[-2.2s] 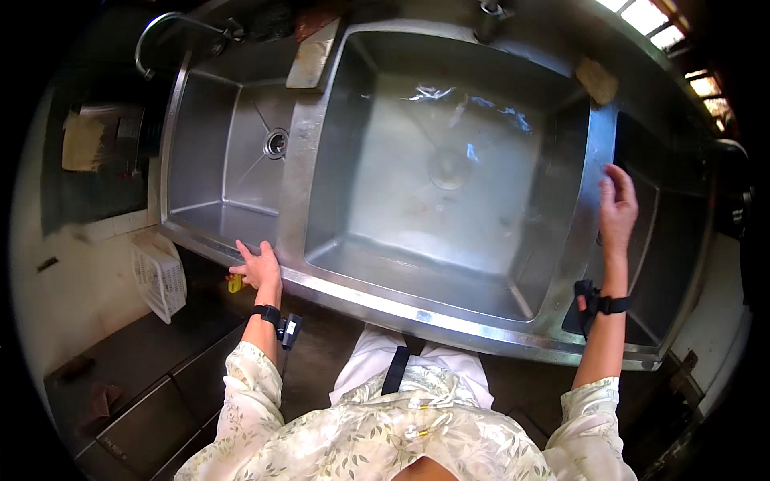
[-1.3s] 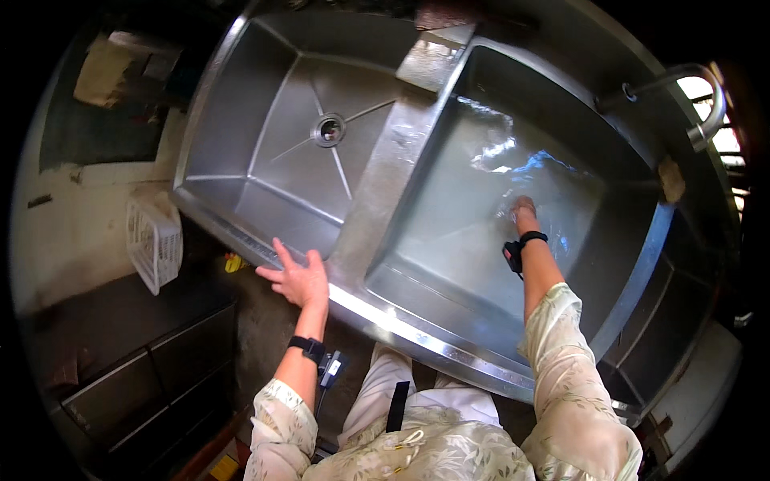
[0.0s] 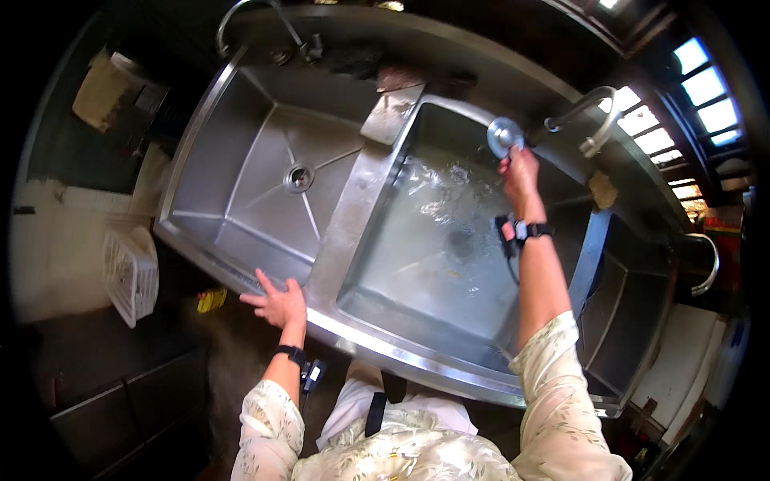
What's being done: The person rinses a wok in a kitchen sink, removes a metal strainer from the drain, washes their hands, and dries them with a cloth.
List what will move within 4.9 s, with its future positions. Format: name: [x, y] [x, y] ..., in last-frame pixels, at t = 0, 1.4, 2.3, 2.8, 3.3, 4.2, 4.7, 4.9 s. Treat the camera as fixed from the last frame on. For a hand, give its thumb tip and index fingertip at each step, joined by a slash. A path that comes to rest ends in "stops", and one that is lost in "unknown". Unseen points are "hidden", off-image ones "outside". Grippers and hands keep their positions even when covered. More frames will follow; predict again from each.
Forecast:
round metal drain stopper: [504, 137] [503, 119] stops
perforated metal strainer basket: [298, 178] [298, 178] [296, 176] [355, 181] [583, 374] [568, 427] [564, 420] [574, 430]
left hand: [288, 282]/[257, 270] [242, 264]/[222, 238] [237, 251]/[236, 239] [228, 244]/[229, 234] [358, 308]/[367, 282] [459, 355]/[461, 337] stops
right hand: [513, 145]/[508, 146] [312, 193]/[308, 182] [303, 178]/[303, 179] [365, 210]/[354, 201] [562, 388]/[566, 384] [564, 431]/[565, 429] [559, 423]/[560, 420] [568, 433]/[570, 431]

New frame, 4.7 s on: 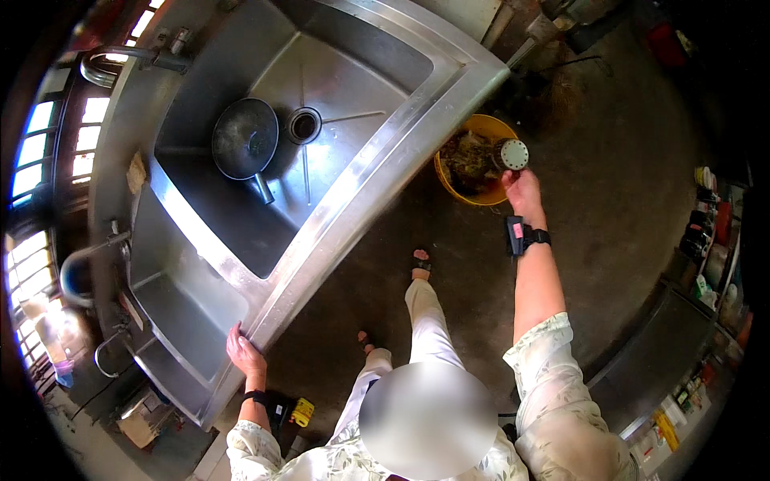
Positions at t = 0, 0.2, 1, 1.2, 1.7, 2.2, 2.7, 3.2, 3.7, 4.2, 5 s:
perforated metal strainer basket: [511, 155] [515, 159] [185, 355] [202, 325] [263, 234] [205, 281] [183, 347] [201, 337] stops
left hand: [243, 340]/[240, 327] [247, 339]/[244, 326] [227, 372]/[211, 365] [213, 388]/[200, 388] [214, 395]/[214, 408] [215, 398]/[212, 409] [215, 398]/[213, 409] [217, 399]/[213, 409] [218, 397]/[214, 409] [183, 370]/[179, 364] [202, 296]/[205, 285]
right hand: [518, 163]/[513, 161] [523, 167]/[518, 163] [212, 353]/[203, 355] [219, 322]/[215, 319] [270, 233]/[274, 224] [202, 270]/[206, 271] [183, 344]/[186, 341] [208, 338]/[206, 335] [147, 322]/[147, 321] [270, 212]/[276, 203] [182, 330]/[184, 323]

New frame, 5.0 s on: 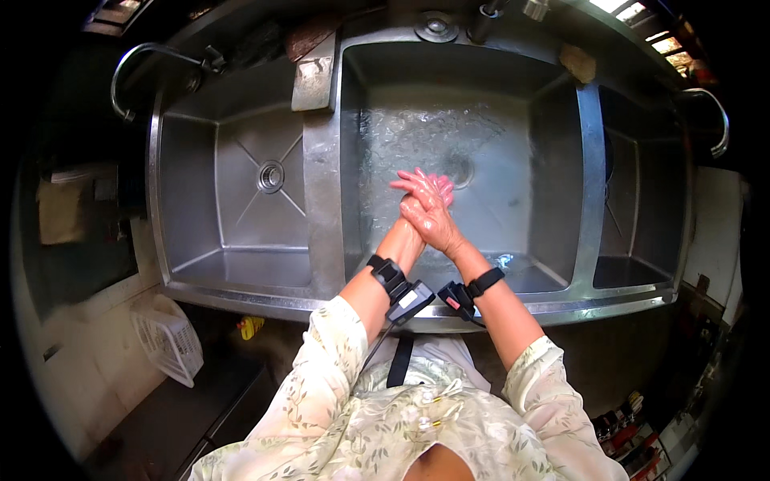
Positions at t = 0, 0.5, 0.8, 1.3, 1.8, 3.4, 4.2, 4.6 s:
left hand: [422, 178]/[431, 171] [420, 223]/[430, 200] [440, 223]/[442, 215] [450, 199]/[440, 185] [434, 155]/[471, 175] [315, 434]/[324, 430] [261, 417]/[271, 416] [269, 420]/[277, 419]
right hand: [408, 199]/[396, 185] [488, 186]/[485, 186] [416, 207]/[402, 212] [496, 181]/[499, 178] [462, 159]/[451, 169] [164, 180]/[162, 169] [46, 196]/[48, 189] [44, 201]/[48, 189]

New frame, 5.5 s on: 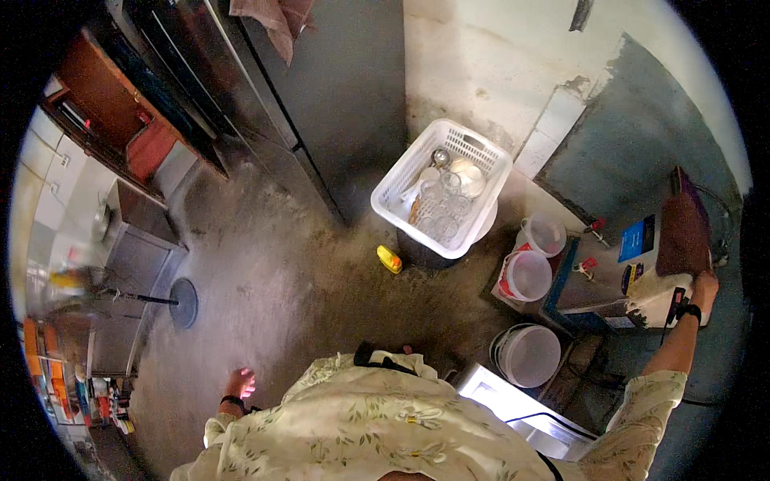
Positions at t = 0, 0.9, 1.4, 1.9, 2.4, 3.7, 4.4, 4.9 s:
reddish-brown striped cloth: [683, 236] [416, 251] [370, 215] [376, 256] [402, 259] [385, 270] [382, 249] [401, 228]
left hand: [253, 373]/[253, 376] [379, 245]/[396, 247] [354, 222]/[371, 221] [382, 231]/[403, 227] [397, 215]/[412, 204] [424, 207]/[390, 159] [431, 176]/[466, 164] [424, 222]/[427, 210]
right hand: [711, 264]/[711, 266] [447, 211]/[448, 189] [249, 284]/[243, 252] [377, 184]/[407, 159] [396, 193]/[398, 178] [414, 240]/[397, 223] [374, 246]/[373, 238] [344, 262]/[356, 244]

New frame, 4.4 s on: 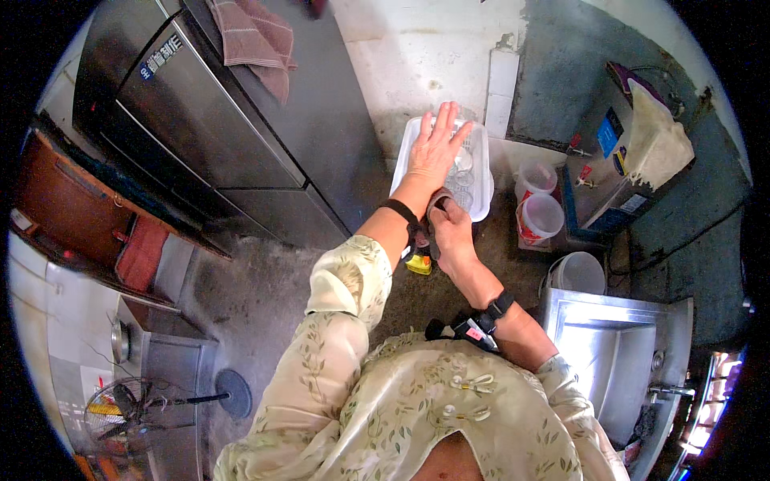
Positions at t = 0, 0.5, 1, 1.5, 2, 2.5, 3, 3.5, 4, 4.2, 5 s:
reddish-brown striped cloth: [437, 214] [443, 191] [460, 222] [470, 215] [479, 212] [398, 202] [405, 221] [409, 235] [485, 205] [519, 215] [720, 158]
left hand: [448, 143]/[469, 122] [455, 183]/[450, 177] [470, 212]/[471, 214] [503, 183]/[492, 197] [483, 217]/[483, 183] [411, 194]/[436, 184] [433, 198]/[437, 202] [421, 199]/[433, 191] [466, 243]/[483, 198] [504, 206]/[509, 162] [401, 227]/[391, 224]
right hand: [432, 210]/[428, 205] [424, 221]/[426, 205] [465, 186]/[447, 183] [498, 182]/[477, 188] [500, 186]/[475, 175] [395, 210]/[388, 187] [417, 182]/[416, 176] [398, 190]/[409, 172] [465, 209]/[460, 191] [495, 203]/[509, 177] [694, 136]/[702, 130]

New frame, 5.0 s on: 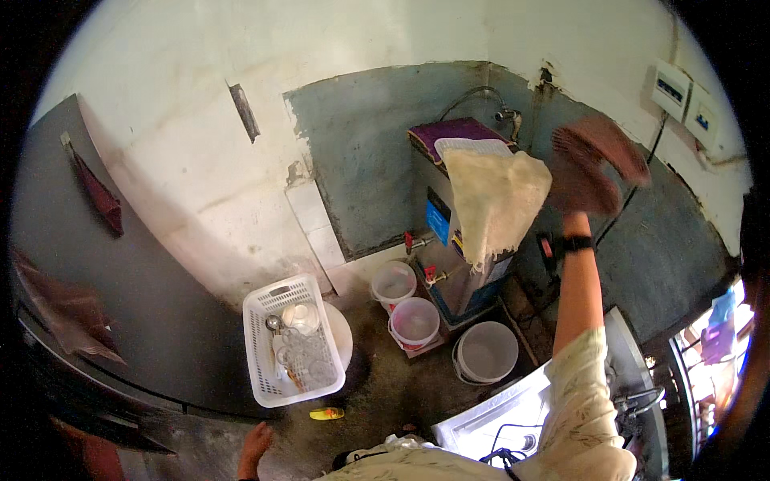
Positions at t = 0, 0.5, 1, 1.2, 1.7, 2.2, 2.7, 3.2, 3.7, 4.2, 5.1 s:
reddish-brown striped cloth: [592, 166] [474, 165] hidden hidden hidden hidden hidden hidden hidden hidden hidden
left hand: [273, 429]/[267, 423] outside outside outside outside outside outside outside outside [112, 470]/[116, 473] [88, 446]/[92, 450]
right hand: [546, 164]/[554, 145] [386, 315]/[373, 303] [379, 442]/[378, 434] [301, 480]/[299, 472] [237, 466]/[241, 463] [193, 456]/[194, 453] [178, 454]/[180, 452] [148, 460]/[150, 457] [116, 444]/[118, 443] [96, 420]/[98, 418] [92, 396]/[93, 394]

